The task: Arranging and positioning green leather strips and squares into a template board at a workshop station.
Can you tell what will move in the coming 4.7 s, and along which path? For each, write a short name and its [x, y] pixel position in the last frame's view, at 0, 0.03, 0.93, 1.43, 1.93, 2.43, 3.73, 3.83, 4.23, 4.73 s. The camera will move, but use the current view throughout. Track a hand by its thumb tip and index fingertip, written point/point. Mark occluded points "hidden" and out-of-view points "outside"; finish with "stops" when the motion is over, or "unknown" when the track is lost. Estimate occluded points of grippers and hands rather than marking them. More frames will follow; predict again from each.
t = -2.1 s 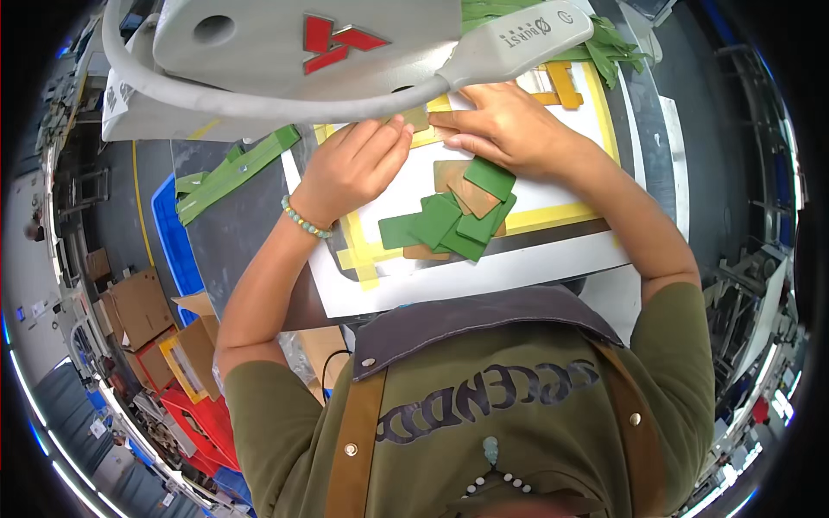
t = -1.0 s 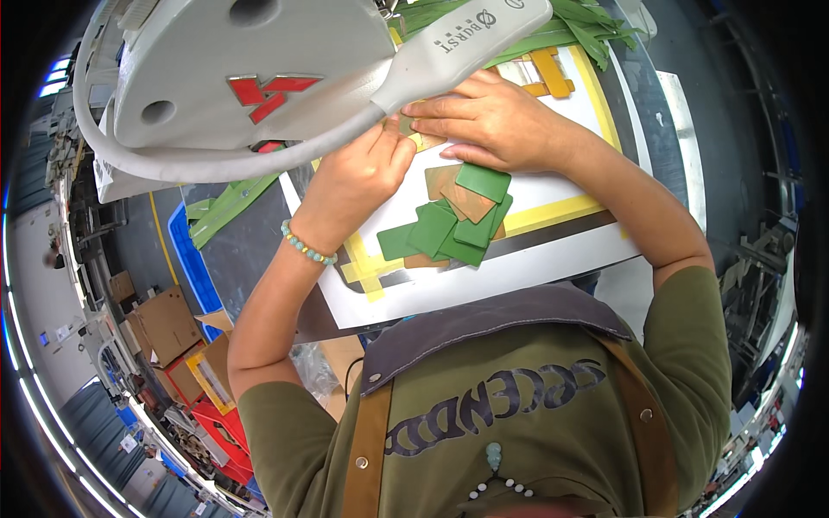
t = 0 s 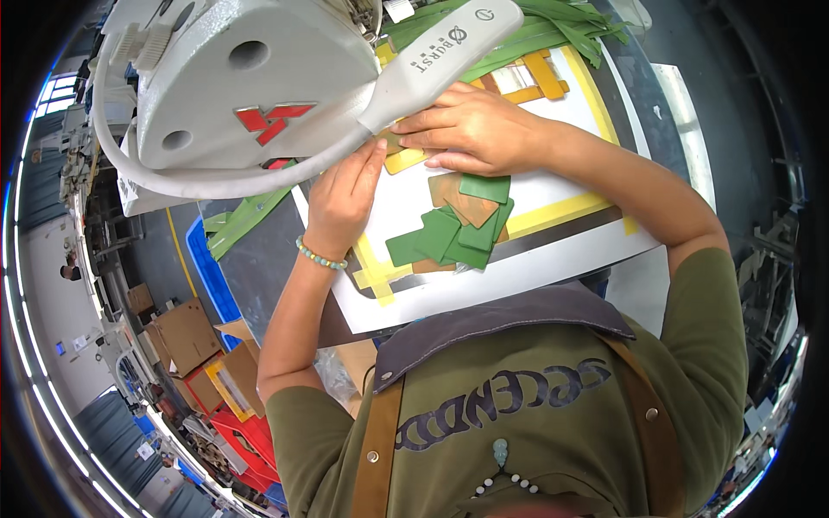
green zipper strip: hidden hidden hidden [488, 62] [509, 61] [505, 84] [493, 102] [487, 104] stops
yellow hinged template: [402, 152] [401, 152] [408, 136] stops
left hand: [372, 164]/[379, 145] [373, 163]/[380, 143] [375, 162]/[380, 145] [364, 164]/[377, 147] [365, 169]/[376, 149] [361, 167]/[377, 148] [366, 170]/[379, 154] [373, 170]/[386, 152] [404, 174]/[401, 145] [405, 171]/[401, 145]
right hand: [431, 164]/[408, 141] [431, 163]/[408, 139] [480, 38]/[473, 10] [482, 63]/[477, 51] [491, 48]/[481, 42] [524, 70]/[499, 73] [442, 112]/[453, 110] [439, 110]/[452, 108] [431, 111]/[447, 103] [419, 78]/[404, 66]

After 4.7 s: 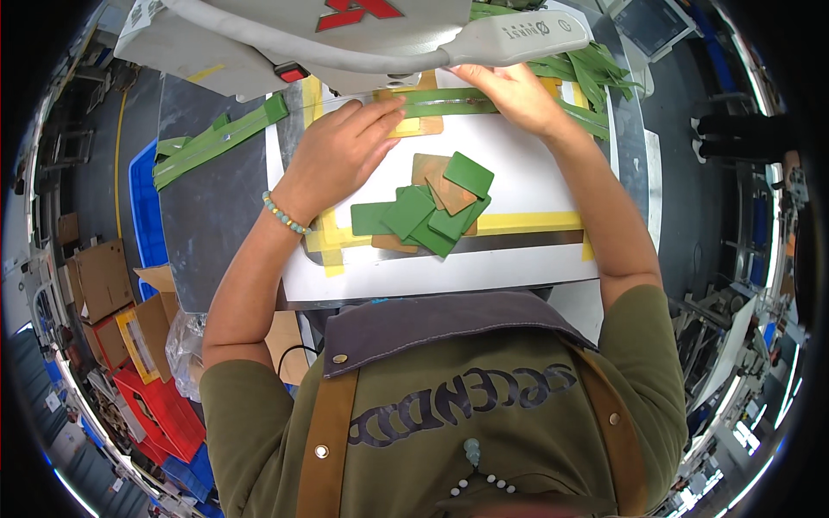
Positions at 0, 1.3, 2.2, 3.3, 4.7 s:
left hand: [392, 143]/[398, 117] [392, 145]/[398, 117] [373, 154]/[382, 114] [387, 145]/[402, 112] [391, 145]/[398, 116]
right hand: [449, 59]/[433, 46] [469, 104]/[465, 97] [435, 132]/[410, 116] [449, 131]/[430, 118] [427, 151]/[419, 117]

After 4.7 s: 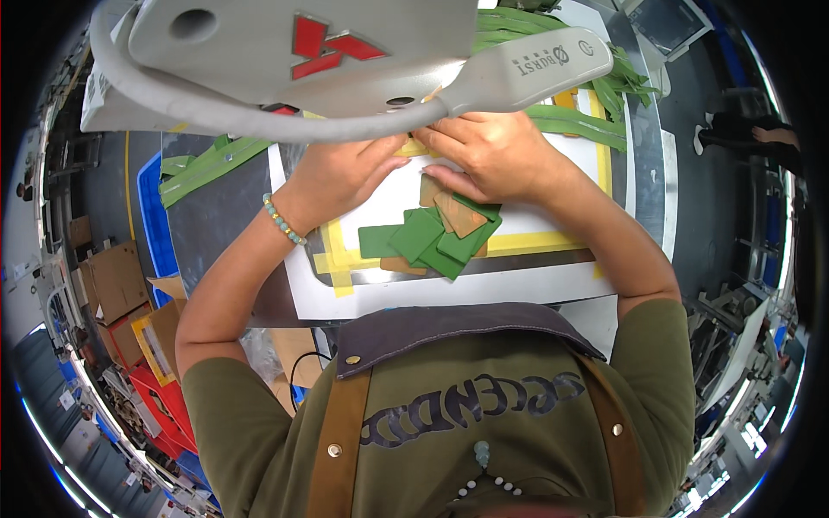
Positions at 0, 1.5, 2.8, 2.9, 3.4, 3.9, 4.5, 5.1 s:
green zipper strip: [518, 119] [515, 120] [535, 115] [532, 113] [537, 111] [529, 151] [519, 161] [484, 183]
green leather tab with tan backing: hidden [416, 124] hidden hidden hidden [417, 133] [421, 152] [423, 165]
yellow hinged template: [414, 140] [420, 136] [424, 134] [419, 133] [421, 129] [424, 139] [415, 115] [415, 115]
left hand: [399, 162]/[405, 132] [381, 162]/[400, 144] [373, 151]/[396, 135] [371, 150]/[392, 135] [356, 136]/[370, 123] [380, 161]/[385, 128] [413, 160]/[420, 137] [420, 165]/[416, 148]
right hand: [436, 169]/[427, 135] [465, 163]/[447, 136] [470, 160]/[458, 131] [473, 165]/[463, 137] [462, 153]/[444, 125] [463, 150]/[480, 141] [479, 138]/[504, 159] [430, 161]/[436, 162]

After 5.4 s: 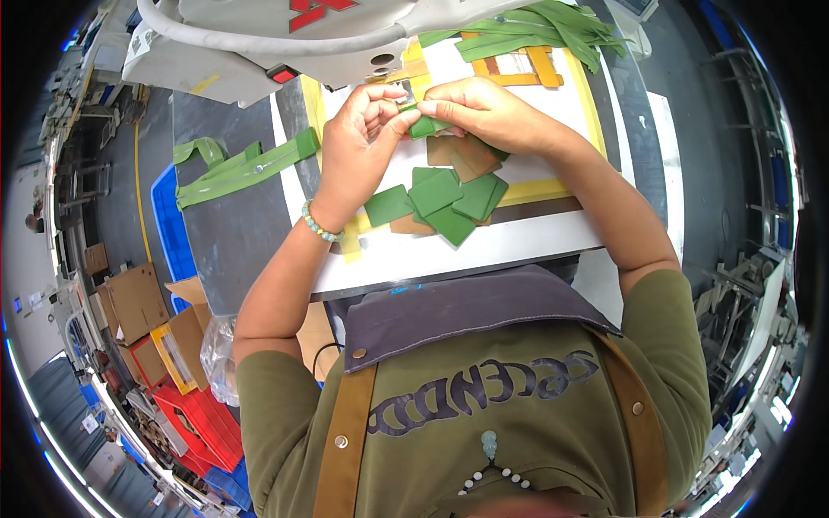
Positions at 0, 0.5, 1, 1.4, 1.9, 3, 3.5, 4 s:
green zipper strip: [477, 135] [480, 133] [469, 130] [475, 131] [479, 133] [475, 203] [442, 244] [360, 281]
green leather tab with tan backing: [420, 124] [414, 115] [408, 116] [407, 116] [407, 113] [412, 167] [313, 208] [273, 241]
left hand: [409, 118]/[402, 98] [410, 123]/[407, 105] [402, 120]/[400, 108] [401, 127]/[403, 120] [399, 119]/[397, 116] [398, 170]/[427, 173] [315, 219]/[327, 204] [261, 220]/[288, 201]
right hand: [423, 109]/[425, 128] [425, 118]/[424, 125] [418, 124]/[407, 134] [422, 109]/[427, 130] [426, 102]/[401, 102] [438, 172]/[399, 161] [498, 209]/[464, 189] [614, 78]/[616, 77]

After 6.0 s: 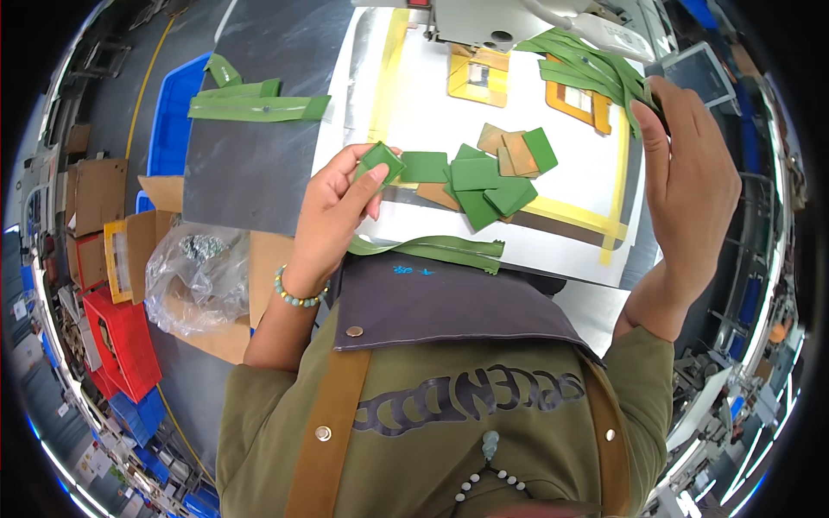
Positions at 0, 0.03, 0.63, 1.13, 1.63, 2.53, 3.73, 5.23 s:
green zipper strip: [395, 249] [393, 249] [406, 245] [391, 249] [384, 238] [284, 226] [298, 173] [510, 158]
green leather tab with tan backing: [380, 164] [378, 165] [375, 161] [380, 164] [373, 161] [243, 149] [277, 99] [545, 103]
thread snips: [652, 101] [647, 99] [643, 139] [411, 131] [386, 128] [335, 124] [358, 61] hidden
left hand: [381, 170]/[394, 156] [383, 168]/[396, 155] [378, 163]/[389, 148] [380, 167]/[395, 161] [375, 165]/[392, 160] [236, 145]/[257, 138] [279, 99]/[287, 93] [539, 121]/[537, 127]
right hand: [622, 114]/[645, 93] [637, 113]/[658, 92] [653, 147]/[640, 112] [419, 136]/[410, 114] [360, 72]/[352, 85] [321, 141]/[354, 129] [331, 69]/[352, 74] [558, 96]/[537, 93]

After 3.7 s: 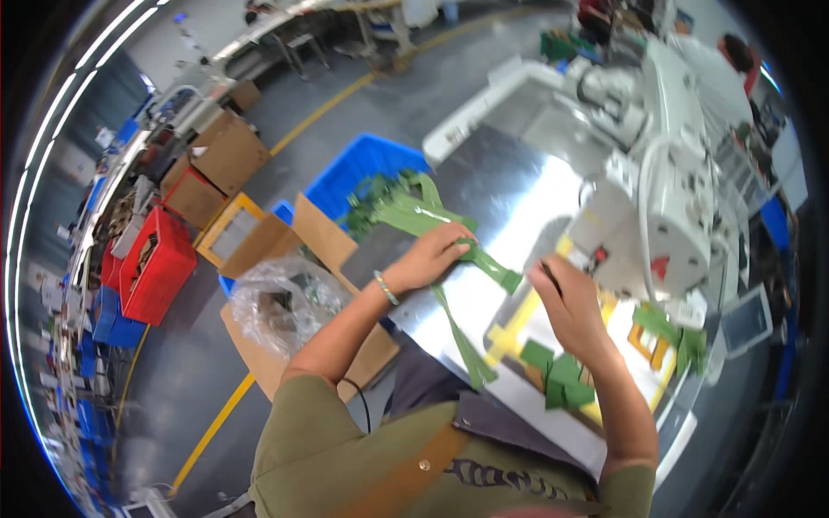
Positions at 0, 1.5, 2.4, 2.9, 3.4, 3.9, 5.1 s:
green zipper strip: [447, 308] [589, 368] [587, 361] [585, 364] [576, 366] [590, 362] [584, 361]
green leather tab with tan backing: [464, 246] [627, 337] [618, 328] [617, 329] [617, 329] [617, 328] [621, 322]
left hand: [466, 248]/[471, 246] [618, 349]/[615, 352] [606, 339]/[603, 341] [605, 342]/[602, 343] [606, 341]/[615, 342] [610, 339]/[607, 339] [607, 335]/[608, 331]
right hand: [536, 274]/[539, 279] [637, 334]/[625, 328] [622, 350]/[625, 326] [622, 350]/[623, 328] [620, 345]/[614, 323] [624, 345]/[623, 319] [623, 346]/[627, 320]

